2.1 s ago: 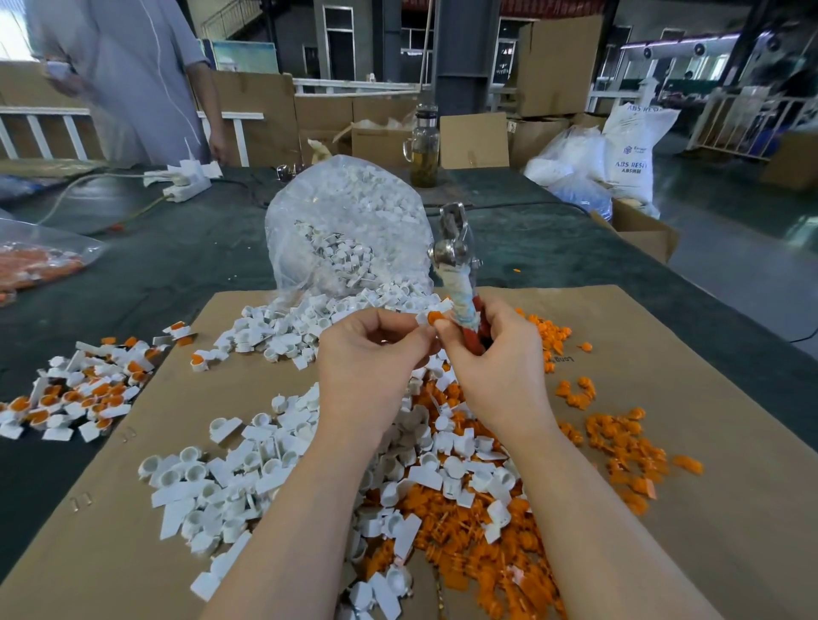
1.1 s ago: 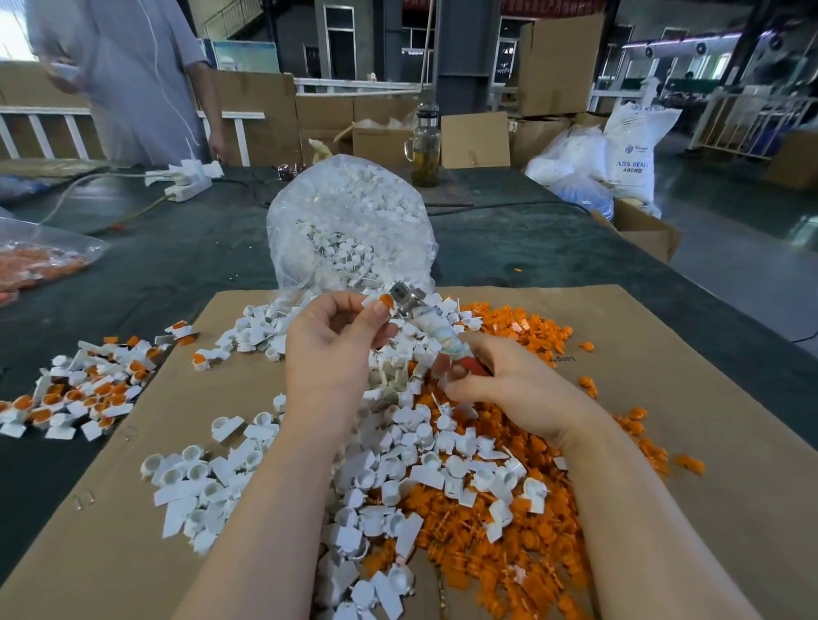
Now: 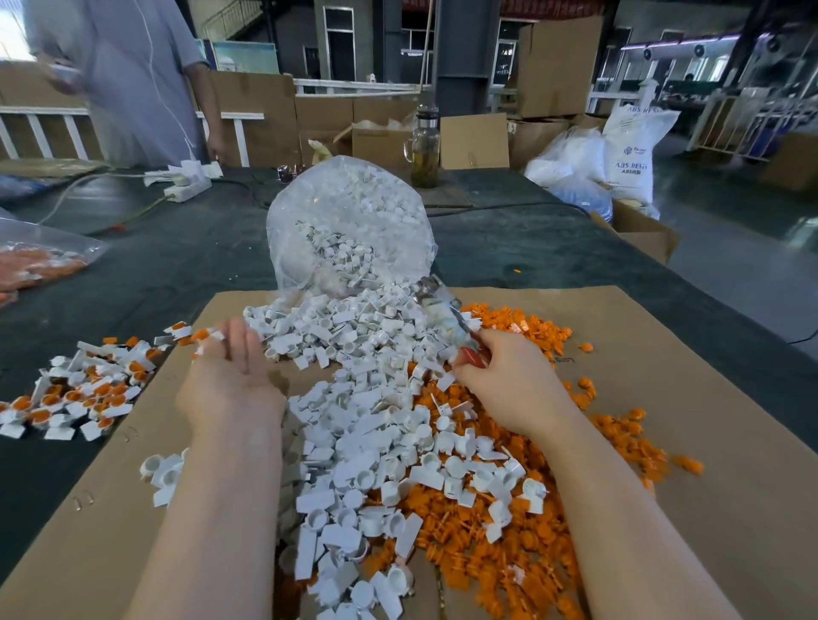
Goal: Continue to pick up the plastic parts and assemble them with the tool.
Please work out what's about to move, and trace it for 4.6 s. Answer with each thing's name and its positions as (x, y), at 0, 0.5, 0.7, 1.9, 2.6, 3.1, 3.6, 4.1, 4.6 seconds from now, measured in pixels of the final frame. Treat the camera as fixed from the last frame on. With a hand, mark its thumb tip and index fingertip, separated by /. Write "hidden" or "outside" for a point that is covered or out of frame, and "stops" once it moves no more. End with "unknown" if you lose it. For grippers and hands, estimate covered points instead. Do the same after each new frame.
metal pliers with taped red handles: (446, 317) (443, 342) (436, 347) (458, 294) (471, 283) (460, 280) (459, 281) (451, 284) (450, 284)
white plastic part: hidden hidden hidden (389, 342) (405, 327) (414, 331) (424, 325) (419, 326) (407, 316)
orange plastic part: hidden hidden hidden (451, 348) (439, 337) (430, 324) (432, 320) (431, 320) (418, 313)
left hand: (218, 340)/(231, 323) (290, 314)/(287, 314) (380, 348)/(376, 334) (416, 344)/(395, 329) (414, 320)/(409, 333) (416, 334)/(411, 333) (428, 333)/(423, 333) (430, 327)/(418, 333) (412, 315)/(403, 319)
right hand: (454, 357)/(469, 373) (444, 371)/(471, 386) (438, 371)/(463, 379) (453, 333)/(449, 346) (446, 333)/(441, 328) (437, 325)/(438, 317) (433, 321)/(443, 317) (430, 325)/(439, 314) (434, 336)/(431, 327)

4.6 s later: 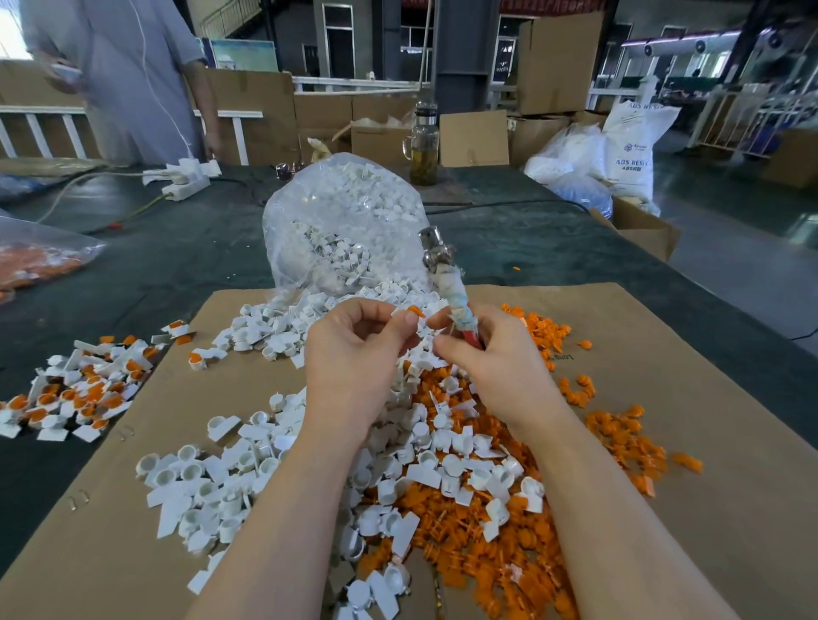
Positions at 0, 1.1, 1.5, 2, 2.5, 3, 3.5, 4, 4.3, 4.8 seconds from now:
metal pliers with taped red handles: (447, 281) (444, 279) (442, 306) (428, 329) (425, 328) (474, 335) (449, 350) (441, 354) (461, 317) (451, 288)
white plastic part: (404, 313) (415, 322) (384, 304) (374, 300) (310, 306) (179, 331) (74, 458) stops
orange plastic part: (415, 311) (426, 321) (395, 302) (385, 299) (314, 296) (177, 325) (76, 446) stops
left hand: (409, 312)/(401, 316) (421, 319)/(413, 326) (386, 306)/(386, 307) (380, 301)/(378, 305) (317, 305)/(316, 302) (191, 332)/(213, 317) (361, 368)/(343, 366) (359, 354)/(350, 355) (390, 342)/(371, 340) (413, 346)/(373, 337)
right hand: (432, 334)/(429, 324) (428, 320)/(433, 323) (430, 357)/(431, 350) (429, 374)/(422, 378) (429, 361)/(442, 372) (479, 367)/(499, 379) (457, 382)/(475, 386) (456, 386)/(472, 392) (457, 346)/(472, 354) (434, 330)/(442, 327)

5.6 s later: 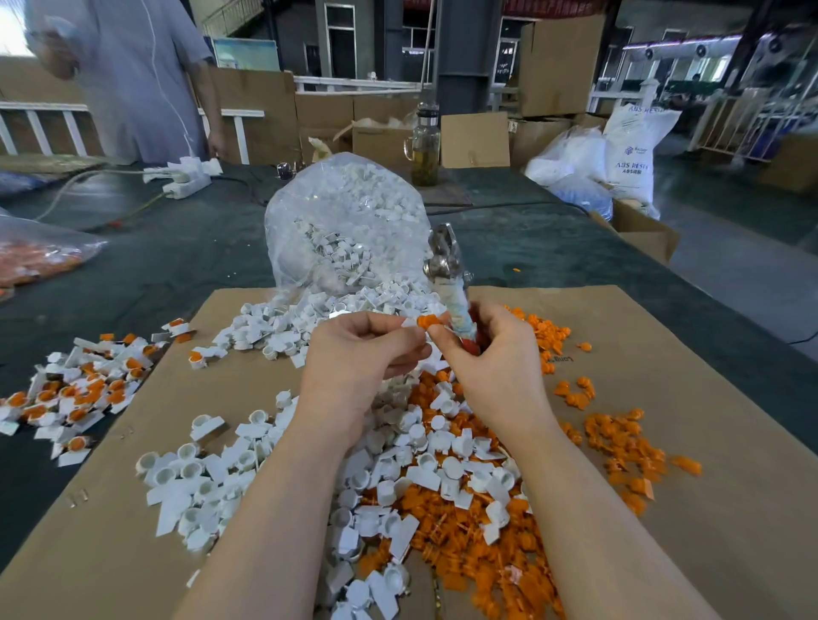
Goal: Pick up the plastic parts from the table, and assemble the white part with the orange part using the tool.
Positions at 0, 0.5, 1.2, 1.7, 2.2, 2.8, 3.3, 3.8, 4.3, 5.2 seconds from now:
metal pliers with taped red handles: (450, 284) (444, 289) (444, 297) (431, 330) (424, 331) (469, 316) (455, 342) (440, 352) (439, 351) (460, 286)
white plastic part: (412, 323) (418, 325) (397, 316) (380, 307) (375, 305) (245, 316) hidden hidden hidden hidden
orange plastic part: (427, 321) (430, 325) (409, 316) (392, 306) (386, 304) (238, 312) hidden hidden hidden hidden
left hand: (423, 335)/(412, 332) (428, 334)/(417, 335) (405, 317)/(398, 320) (387, 310)/(382, 309) (382, 309)/(380, 308) (252, 319)/(251, 318) (199, 326)/(198, 324) (391, 354)/(394, 324) (388, 351)/(397, 349) (414, 335)/(405, 337)
right hand: (429, 324)/(441, 313) (430, 329)/(440, 322) (435, 347)/(434, 333) (428, 380)/(426, 362) (439, 377)/(421, 373) (467, 345)/(481, 358) (464, 367)/(475, 377) (455, 380)/(459, 380) (446, 377)/(455, 380) (438, 325)/(441, 314)

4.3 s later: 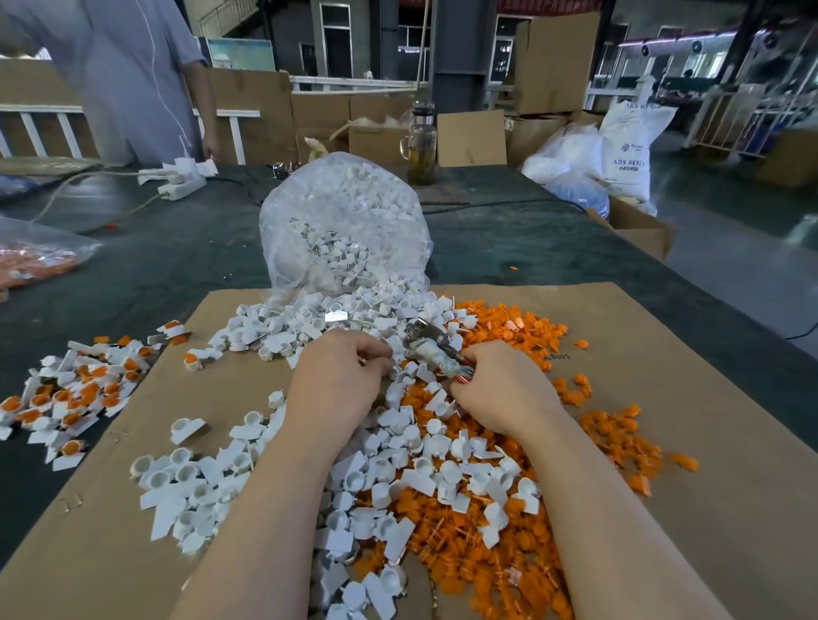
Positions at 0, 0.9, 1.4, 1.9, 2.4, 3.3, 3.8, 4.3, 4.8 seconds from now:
metal pliers with taped red handles: (436, 350) (456, 284) (455, 280) (452, 282) (444, 286) (436, 329) (432, 329) (440, 318) (456, 341)
white plastic part: hidden (405, 328) (412, 321) (415, 318) (414, 320) (384, 306) (379, 306) (340, 309) (162, 346)
orange plastic part: hidden (433, 327) (424, 317) (426, 317) (427, 317) (396, 305) (390, 305) (333, 300) (148, 350)
left hand: (385, 351)/(393, 348) (410, 334)/(401, 337) (419, 331)/(414, 331) (421, 326)/(412, 325) (422, 323)/(415, 324) (394, 304)/(389, 307) (388, 306)/(387, 308) (337, 306)/(339, 306) (180, 354)/(178, 335)
right hand: (443, 376)/(452, 379) (435, 324)/(437, 313) (428, 316)/(436, 311) (429, 319)/(442, 312) (424, 322)/(436, 315) (429, 376)/(426, 364) (442, 376)/(427, 376) (438, 355)/(440, 361) (464, 368)/(476, 378)

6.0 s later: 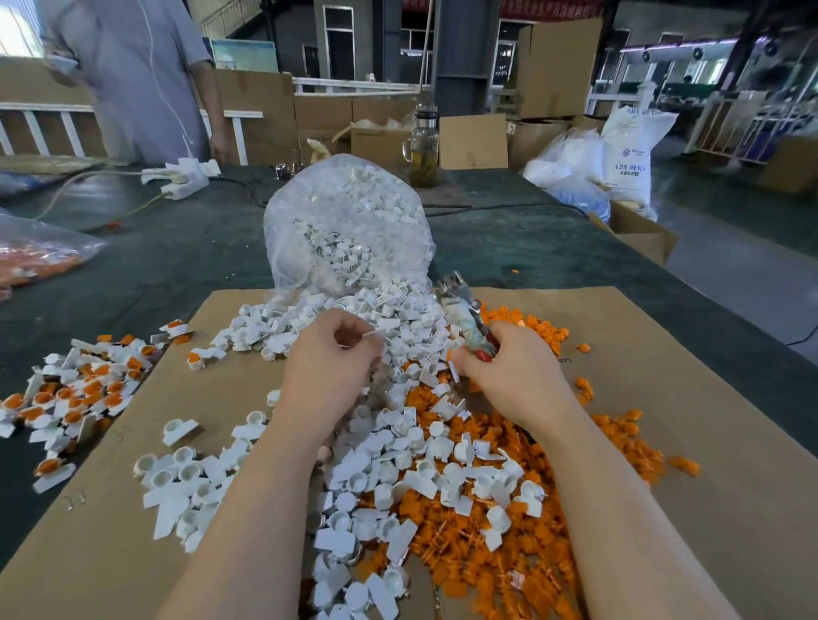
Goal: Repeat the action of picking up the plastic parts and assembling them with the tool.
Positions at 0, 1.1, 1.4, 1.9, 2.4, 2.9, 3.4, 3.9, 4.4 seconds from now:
metal pliers with taped red handles: (465, 314) (460, 283) (457, 285) (450, 289) (447, 289) (447, 297) (434, 328) (432, 332) (426, 330)
white plastic part: (372, 335) (413, 327) (417, 320) (419, 320) (423, 323) (403, 316) (387, 308) (382, 306) (373, 308)
orange plastic part: hidden (428, 319) (431, 318) (432, 319) (434, 322) (415, 316) (399, 308) (395, 305) (381, 303)
left hand: (377, 328)/(372, 333) (413, 326)/(410, 331) (422, 330)/(414, 327) (423, 326)/(416, 319) (428, 326)/(428, 325) (410, 317)/(401, 317) (396, 310)/(389, 304) (391, 308)/(389, 303) (376, 309)/(375, 306)
right hand: (452, 346)/(477, 360) (432, 321)/(442, 318) (433, 318)/(447, 315) (434, 325)/(449, 326) (433, 327)/(445, 326) (434, 342)/(434, 334) (427, 378)/(428, 367) (437, 378)/(424, 377) (426, 368)/(422, 369)

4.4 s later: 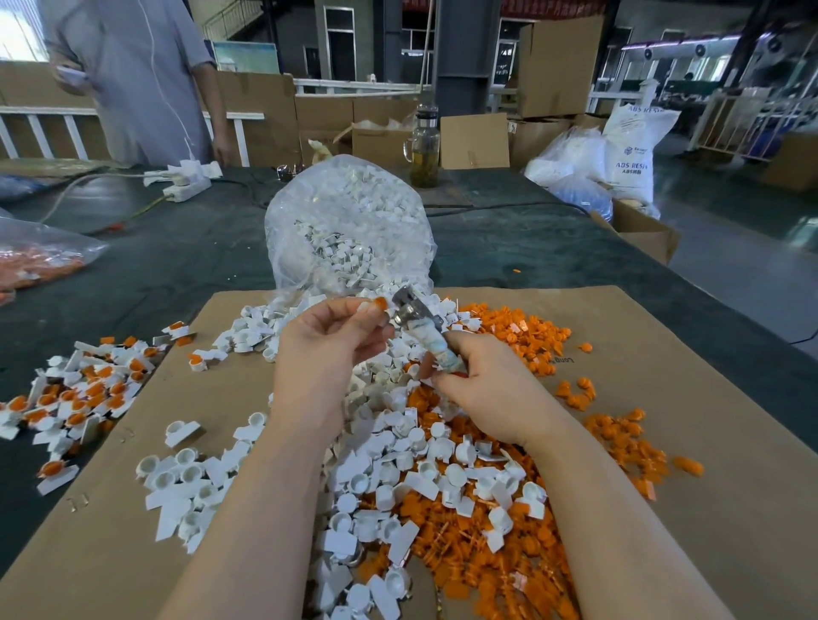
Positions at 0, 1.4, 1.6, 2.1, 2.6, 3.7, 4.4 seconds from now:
metal pliers with taped red handles: (426, 330) (448, 351) (444, 354) (466, 312) (460, 300) (451, 285) (449, 284)
white plastic part: hidden hidden (356, 360) (376, 336) (370, 329) (401, 319) (416, 327)
orange plastic part: hidden hidden hidden hidden (449, 324) (422, 329) (429, 326)
left hand: (374, 309)/(374, 307) (362, 370)/(353, 361) (367, 357)/(361, 349) (401, 341)/(379, 325) (370, 322)/(377, 316) (406, 317)/(405, 317) (421, 326)/(421, 326)
right hand: (426, 368)/(422, 369) (469, 376)/(474, 369) (471, 379)/(472, 375) (459, 339)/(471, 328) (442, 330)/(454, 327) (423, 330)/(438, 305) (426, 330)/(442, 304)

